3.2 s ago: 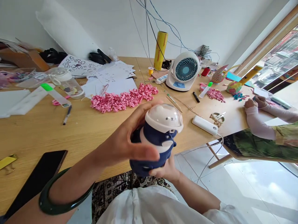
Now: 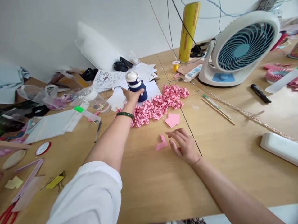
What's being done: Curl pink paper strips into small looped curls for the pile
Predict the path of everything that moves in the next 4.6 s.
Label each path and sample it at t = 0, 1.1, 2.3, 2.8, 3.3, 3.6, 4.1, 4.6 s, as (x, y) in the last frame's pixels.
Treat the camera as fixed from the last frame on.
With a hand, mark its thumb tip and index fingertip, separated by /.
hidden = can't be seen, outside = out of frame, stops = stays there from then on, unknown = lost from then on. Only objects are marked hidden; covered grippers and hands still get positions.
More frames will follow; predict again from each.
navy water bottle with white flip lid: (137, 87) (139, 106) stops
fringed pink paper strip: (162, 144) (160, 141) (158, 141) (157, 140) (162, 139) (162, 138) stops
left hand: (139, 89)/(121, 85) (159, 141)/(161, 134) (160, 140)/(154, 129) (156, 139)/(150, 128) (159, 140)/(158, 135) (159, 139)/(159, 139) stops
right hand: (170, 139)/(166, 135) (163, 137)/(162, 138) (160, 141)/(159, 137) (158, 143)/(159, 134) (158, 139)/(162, 139) (157, 140)/(162, 139) (159, 137)/(165, 139) (159, 137)/(163, 139)

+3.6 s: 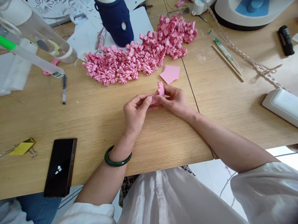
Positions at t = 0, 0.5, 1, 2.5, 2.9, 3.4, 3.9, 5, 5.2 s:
left hand: (153, 95)/(153, 96) (154, 95)/(155, 97) (153, 95)/(155, 97) (156, 98)/(155, 98) (156, 100)/(154, 99) (155, 97)/(150, 101) (153, 95)/(153, 97) (157, 99)/(151, 104) (155, 99)/(149, 105)
right hand: (151, 96)/(157, 97) (153, 93)/(161, 97) (153, 93)/(159, 97) (150, 95)/(157, 98) (151, 96)/(157, 98) (154, 89)/(157, 97) (156, 88)/(158, 95) (153, 94)/(156, 100) (152, 94)/(157, 100)

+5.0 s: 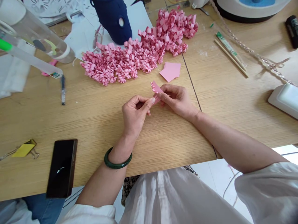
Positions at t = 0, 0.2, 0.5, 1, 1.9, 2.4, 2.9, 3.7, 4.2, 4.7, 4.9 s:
left hand: (157, 98)/(151, 103) (155, 98)/(149, 104) (155, 98)/(148, 105) (147, 89)/(152, 98) (152, 96)/(153, 97) (155, 97)/(150, 101) (156, 96)/(149, 104) (153, 96)/(154, 95) (152, 96)/(153, 98) (153, 100)/(152, 100) (155, 101)/(152, 102)

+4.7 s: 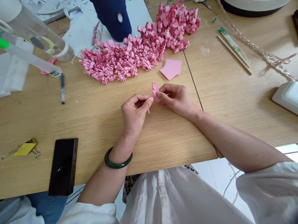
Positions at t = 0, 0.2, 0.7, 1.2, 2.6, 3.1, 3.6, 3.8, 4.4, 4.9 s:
fringed pink paper strip: (156, 92) (155, 92) (155, 94) (158, 93) (155, 94) (153, 94) (155, 93) (156, 92) (156, 94) (153, 99)
left hand: (153, 98)/(152, 99) (155, 100)/(153, 101) (157, 101)/(151, 103) (155, 97)/(154, 96) (153, 99)/(152, 101) (155, 99)/(150, 102) (145, 90)/(148, 92) (154, 97)/(154, 92) (153, 97)/(155, 97) (155, 100)/(153, 103)

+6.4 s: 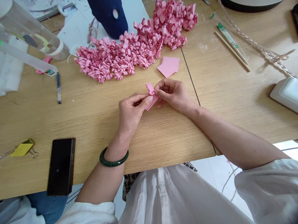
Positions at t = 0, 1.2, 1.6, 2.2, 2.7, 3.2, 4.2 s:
fringed pink paper strip: (151, 97) (149, 95) (153, 90) (155, 90) (160, 89) (162, 88) (164, 88)
left hand: (152, 97)/(153, 95) (151, 94)/(150, 98) (153, 93)/(150, 94) (151, 91)/(150, 94) (150, 90)/(149, 94) (149, 90)/(149, 92) (154, 94)/(153, 96)
right hand: (147, 88)/(155, 92) (146, 94)/(152, 95) (149, 88)/(157, 91) (147, 93)/(156, 94) (149, 93)/(156, 93) (146, 93)/(155, 95) (146, 95)/(156, 96)

